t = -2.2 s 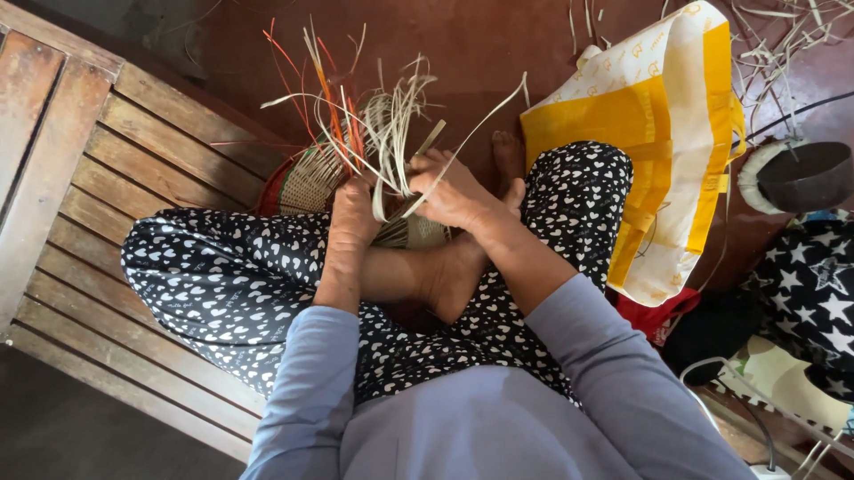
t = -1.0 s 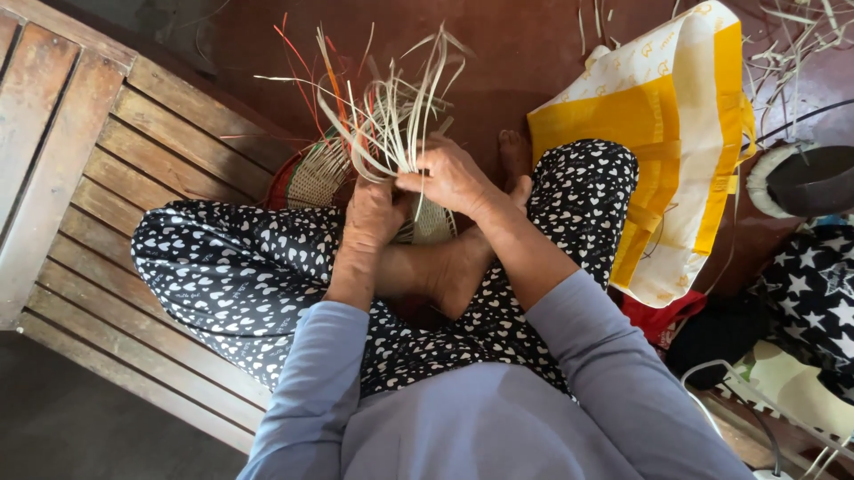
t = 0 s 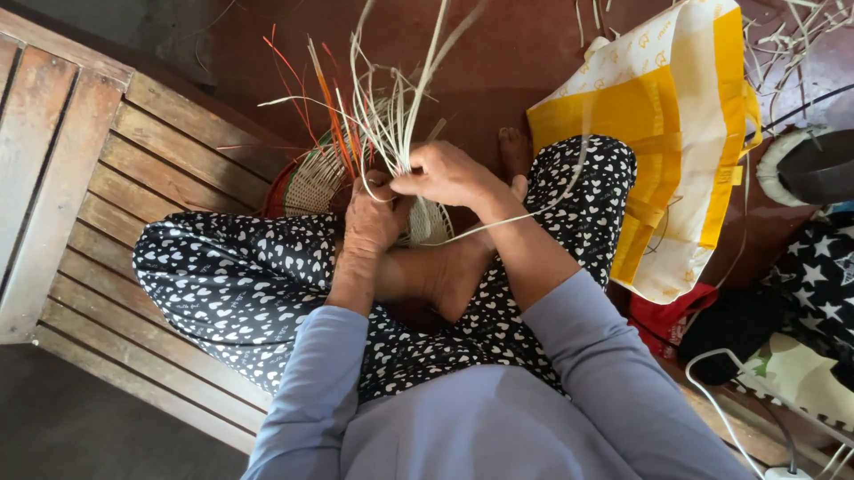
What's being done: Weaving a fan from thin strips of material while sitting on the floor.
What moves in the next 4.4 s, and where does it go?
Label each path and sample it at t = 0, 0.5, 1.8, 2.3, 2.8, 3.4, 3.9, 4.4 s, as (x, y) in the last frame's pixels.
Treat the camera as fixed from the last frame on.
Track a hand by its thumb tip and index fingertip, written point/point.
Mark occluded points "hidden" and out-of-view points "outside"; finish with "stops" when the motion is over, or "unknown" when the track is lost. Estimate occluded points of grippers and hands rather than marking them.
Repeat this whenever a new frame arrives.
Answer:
right hand: (396, 185)/(408, 186) (420, 200)/(420, 193) (402, 200)/(417, 199) (408, 196)/(420, 193) (403, 193)/(415, 190) (417, 194)/(427, 192) (421, 203)/(427, 188) (415, 204)/(422, 197)

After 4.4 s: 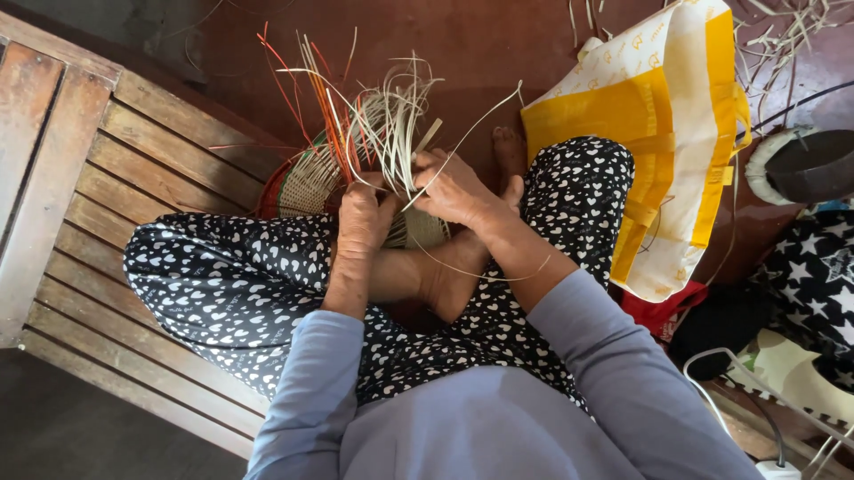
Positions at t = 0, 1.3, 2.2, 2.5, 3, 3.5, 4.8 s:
right hand: (412, 203)/(418, 195) (406, 196)/(414, 192) (412, 194)/(424, 190) (407, 182)/(426, 183) (418, 184)/(432, 186) (416, 184)/(412, 181) (415, 188)/(412, 186)

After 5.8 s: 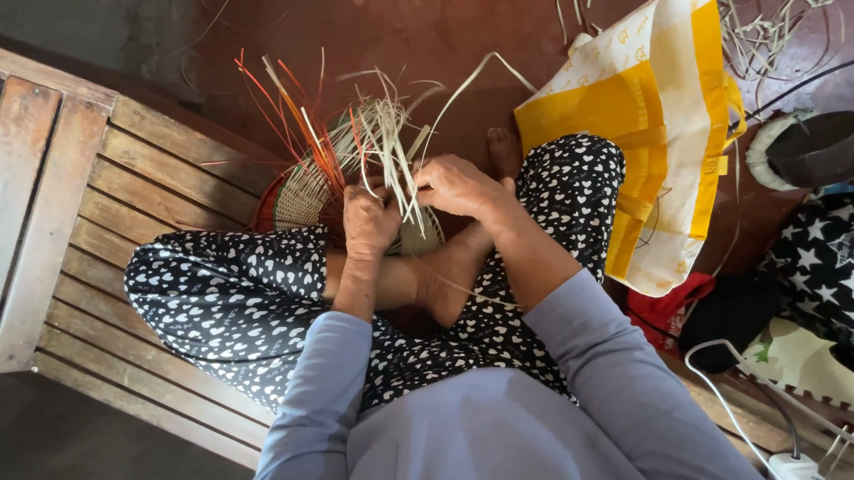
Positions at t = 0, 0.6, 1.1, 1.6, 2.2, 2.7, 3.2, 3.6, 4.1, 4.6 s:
left hand: (402, 193)/(394, 198) (408, 195)/(401, 196) (407, 194)/(398, 190) (391, 139)/(386, 138) (304, 62)/(289, 57) (468, 242)/(458, 206) (467, 268)/(475, 249) (372, 224)/(374, 230) (376, 220)/(370, 227) (371, 225)/(368, 220)
right hand: (411, 199)/(420, 197) (411, 190)/(419, 187) (418, 203)/(424, 201) (399, 160)/(406, 176) (472, 289)/(460, 312) (593, 334)/(589, 336) (444, 185)/(442, 190) (429, 190)/(429, 182) (421, 186)/(426, 190) (426, 192)/(424, 181)

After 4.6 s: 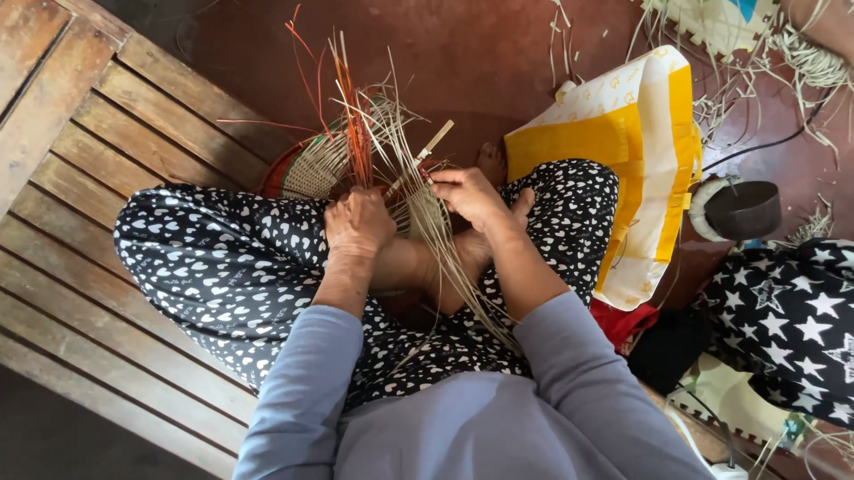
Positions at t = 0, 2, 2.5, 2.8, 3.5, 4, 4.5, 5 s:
partly woven straw fan with loose strips: (363, 176) (370, 166) (373, 188) (380, 186) (375, 174) (371, 176) stops
right hand: (433, 188)/(431, 177) (428, 175)/(419, 173) (439, 188)/(433, 188) (428, 179)/(420, 185) (445, 175)/(443, 176) (423, 175)/(427, 173) (424, 172)/(425, 165) (428, 180)/(429, 178)

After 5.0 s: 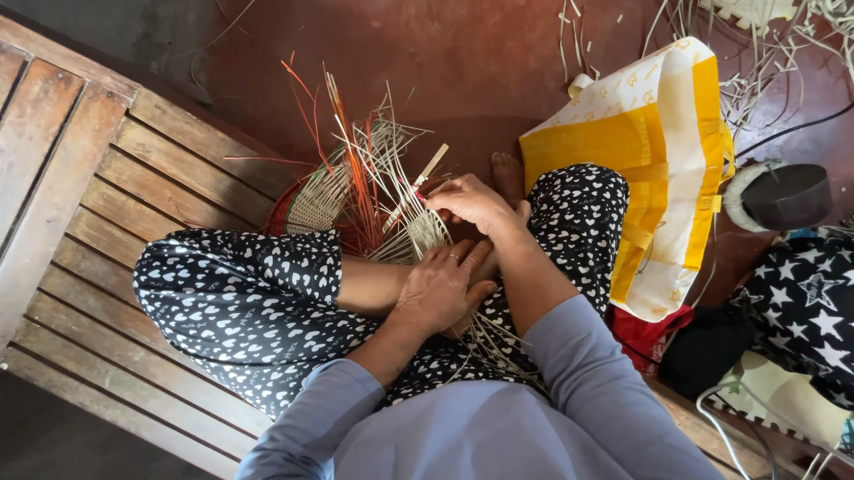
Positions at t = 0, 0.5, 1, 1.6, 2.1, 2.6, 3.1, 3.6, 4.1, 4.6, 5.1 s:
left hand: (494, 284)/(484, 240) (492, 285)/(484, 242) (487, 282)/(490, 265) (380, 204)/(388, 193) (362, 196)/(369, 186) (370, 191)/(381, 179) (520, 350)/(529, 298) (519, 340)/(528, 314) (520, 342)/(527, 316) (293, 212)/(297, 208) (112, 167)/(129, 164)
right hand: (428, 204)/(429, 201) (424, 212)/(422, 187) (430, 225)/(428, 216) (432, 202)/(427, 192) (426, 219)/(421, 205) (450, 197)/(446, 193) (468, 193)/(467, 188) (430, 221)/(426, 179) (428, 219)/(420, 179) (565, 112)/(565, 106) (663, 101)/(627, 86)

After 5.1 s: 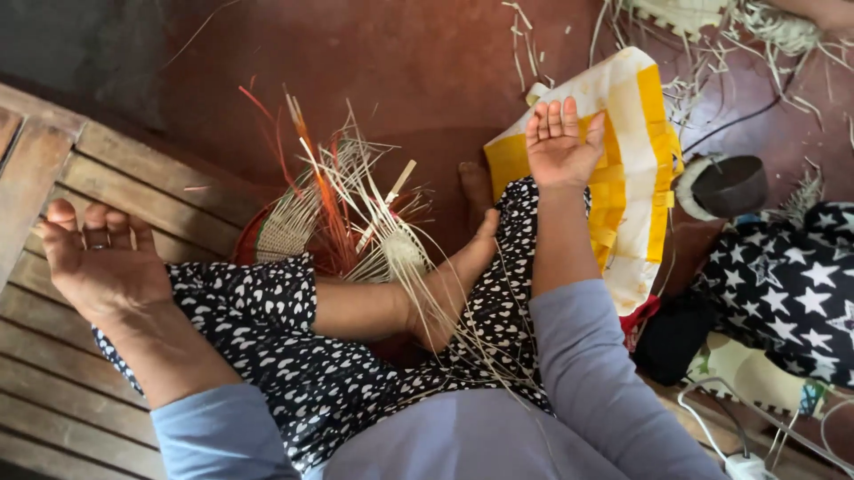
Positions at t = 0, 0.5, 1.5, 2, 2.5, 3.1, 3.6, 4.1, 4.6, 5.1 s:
partly woven straw fan with loose strips: (334, 233) (334, 233) (334, 233) (334, 233) (334, 233) (334, 233) (334, 233) (334, 233) (320, 236) (316, 243)
small knife with dark handle: hidden hidden hidden hidden hidden (691, 28) (583, 91) (392, 163) (414, 153) (413, 212)
left hand: (45, 223)/(64, 218) (99, 219)/(93, 213) (107, 216)/(105, 206) (104, 218)/(99, 209) (94, 221)/(93, 212) (105, 219)/(100, 206) (227, 219)/(214, 179) (383, 227)/(368, 188) (382, 207)/(392, 190) (338, 216)/(343, 221)
right hand: (606, 115)/(572, 103) (595, 112)/(567, 106) (576, 111)/(560, 108) (572, 108)/(559, 106) (600, 104)/(578, 95) (733, 20)/(689, 37) (583, 104)/(589, 92) (475, 176)/(422, 132) (408, 155)/(397, 137) (405, 218)/(400, 210)

